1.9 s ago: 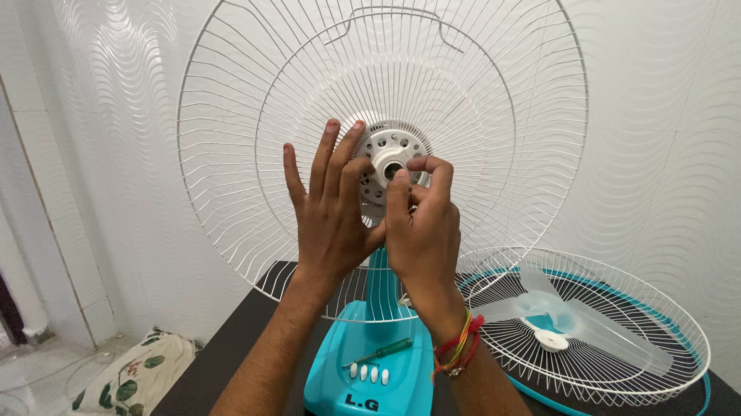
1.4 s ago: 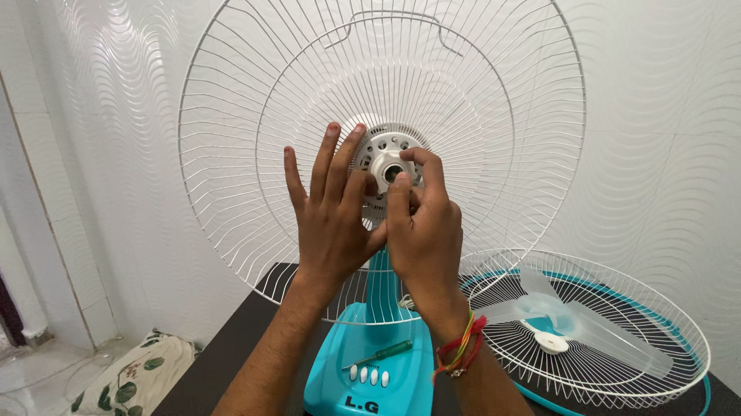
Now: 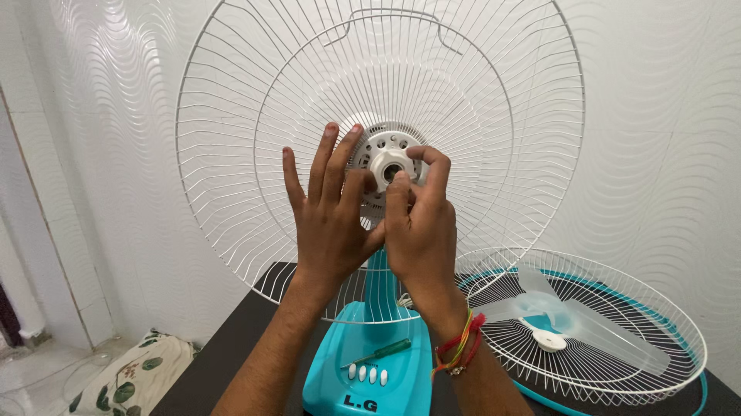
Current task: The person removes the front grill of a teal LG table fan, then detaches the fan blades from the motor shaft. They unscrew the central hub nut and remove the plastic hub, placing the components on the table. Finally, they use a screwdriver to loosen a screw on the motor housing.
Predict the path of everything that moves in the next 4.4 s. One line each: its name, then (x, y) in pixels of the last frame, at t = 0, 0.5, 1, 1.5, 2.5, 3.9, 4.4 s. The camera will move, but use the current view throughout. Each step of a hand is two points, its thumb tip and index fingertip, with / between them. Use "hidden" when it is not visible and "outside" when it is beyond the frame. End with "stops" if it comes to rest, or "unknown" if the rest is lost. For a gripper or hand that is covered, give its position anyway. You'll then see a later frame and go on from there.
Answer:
left hand: (404, 200)/(370, 184) (406, 201)/(369, 159) (408, 202)/(371, 152) (402, 199)/(369, 172) (403, 200)/(370, 183) (394, 214)/(373, 174) (398, 256)/(383, 213)
right hand: (400, 177)/(411, 155) (392, 175)/(375, 160) (395, 173)/(388, 153) (396, 172)/(408, 153) (397, 177)/(395, 155) (400, 173)/(411, 154) (402, 175)/(380, 169)

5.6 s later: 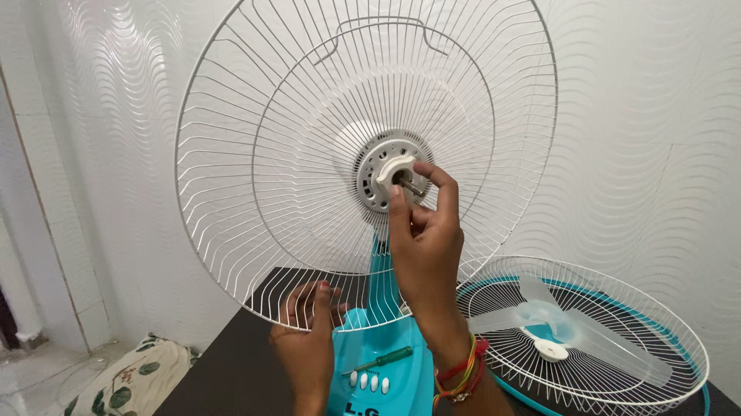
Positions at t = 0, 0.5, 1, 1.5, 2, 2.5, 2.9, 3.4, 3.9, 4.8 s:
left hand: (323, 288)/(321, 283) (354, 323)/(286, 318) (373, 285)/(354, 259) (393, 238)/(368, 180) (400, 243)/(373, 186) (393, 236)/(373, 192) (400, 238)/(373, 193) (406, 238)/(371, 181) (401, 236)/(360, 171) (394, 231)/(364, 161)
right hand: (393, 194)/(417, 167) (380, 211)/(427, 174) (392, 212)/(425, 183) (408, 212)/(415, 198) (413, 211)/(417, 193) (412, 206)/(420, 188) (418, 198)/(425, 185) (423, 185)/(423, 173) (412, 189)/(410, 158) (446, 194)/(437, 174)

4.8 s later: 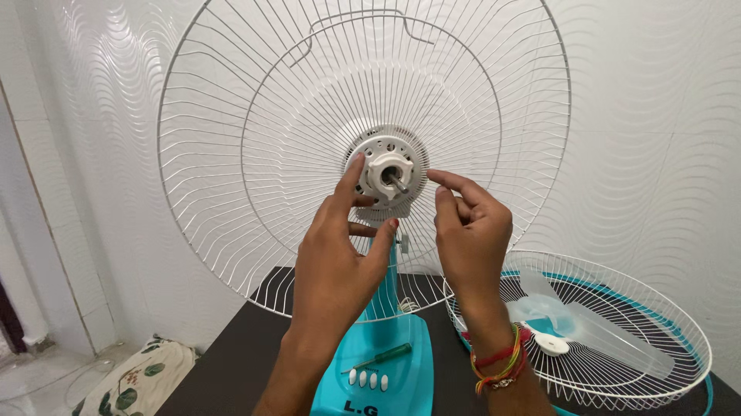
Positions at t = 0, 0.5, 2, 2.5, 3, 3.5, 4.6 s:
white plastic ring nut: (390, 174) (389, 173) (393, 183) (397, 183) (392, 182) (399, 184) (466, 208)
left hand: (388, 227)/(356, 156) (393, 223)/(363, 185) (386, 224)/(364, 195) (392, 223)/(370, 188) (387, 222)/(367, 193) (394, 227)/(374, 189) (459, 260)/(441, 212)
right hand: (440, 189)/(431, 169) (405, 200)/(405, 156) (396, 200)/(401, 156) (412, 197)/(419, 179) (414, 197)/(415, 183) (423, 199)/(424, 186) (493, 224)/(495, 209)

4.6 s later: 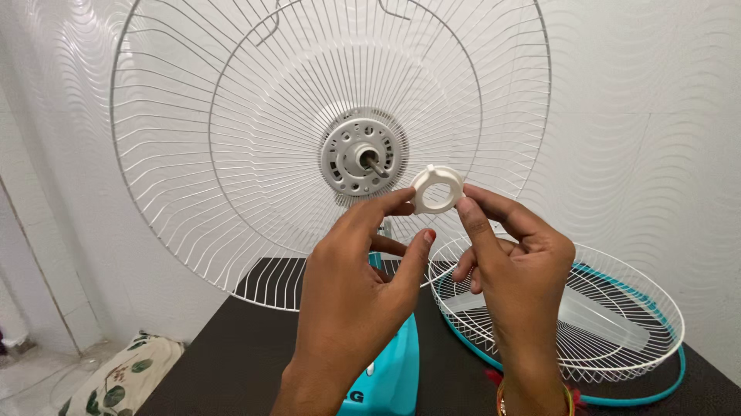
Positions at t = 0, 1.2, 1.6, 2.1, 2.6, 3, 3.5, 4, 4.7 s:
white plastic ring nut: (437, 191) (527, 288) (527, 319) (523, 334) stops
left hand: (428, 242)/(410, 195) (515, 291)/(518, 276) (513, 311)/(519, 307) (522, 322)/(516, 329) (527, 328)/(519, 329) (531, 332)/(516, 329) (528, 332)/(511, 329) (507, 310)/(501, 304) (376, 264)/(395, 265)
right hand: (463, 205)/(466, 190) (564, 298)/(560, 286) (561, 329)/(554, 325) (556, 341)/(549, 343) (552, 341)/(555, 338) (556, 344)/(559, 341) (556, 345)/(557, 343) (535, 328)/(535, 327) (485, 316)/(494, 315)

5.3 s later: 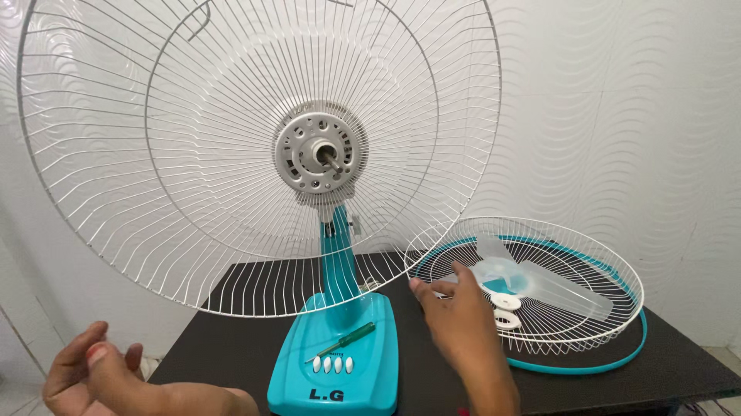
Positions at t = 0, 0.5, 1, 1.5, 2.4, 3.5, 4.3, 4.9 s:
left hand: (118, 366)/(109, 346) (161, 316)/(130, 304) (237, 302)/(149, 300) (239, 300)/(140, 304) (236, 300)/(131, 297) (232, 297)/(124, 292) (200, 307)/(152, 283) (163, 302)/(114, 288)
right hand: (411, 276)/(458, 266) (402, 263)/(455, 253) (404, 263)/(457, 242) (396, 265)/(450, 236) (400, 265)/(449, 240) (407, 262)/(455, 247) (426, 264)/(446, 252) (452, 251)/(436, 262)

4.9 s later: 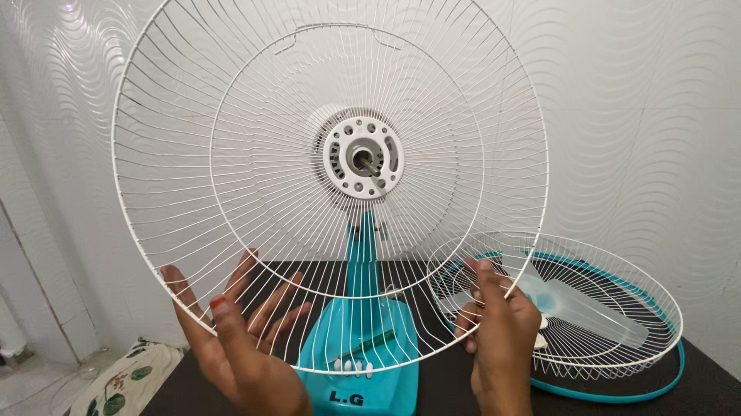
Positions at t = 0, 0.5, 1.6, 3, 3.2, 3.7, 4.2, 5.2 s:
white wire rear fan grill: (362, 157) (367, 157) (375, 161) (530, 136) (559, 135) (618, 137) (639, 145) (584, 227)
left hand: (215, 291)/(167, 273) (198, 298)/(163, 272) (207, 318)/(158, 290) (450, 303)/(331, 228) (481, 299)/(357, 216) (534, 296)/(414, 212) (545, 280)/(440, 203) (523, 278)/(448, 248)
right hand: (485, 264)/(467, 274) (497, 270)/(475, 274) (534, 262)/(489, 282) (623, 299)/(560, 291) (643, 305)/(577, 296) (711, 333)/(637, 312) outside/(682, 305) (669, 309)/(654, 310)

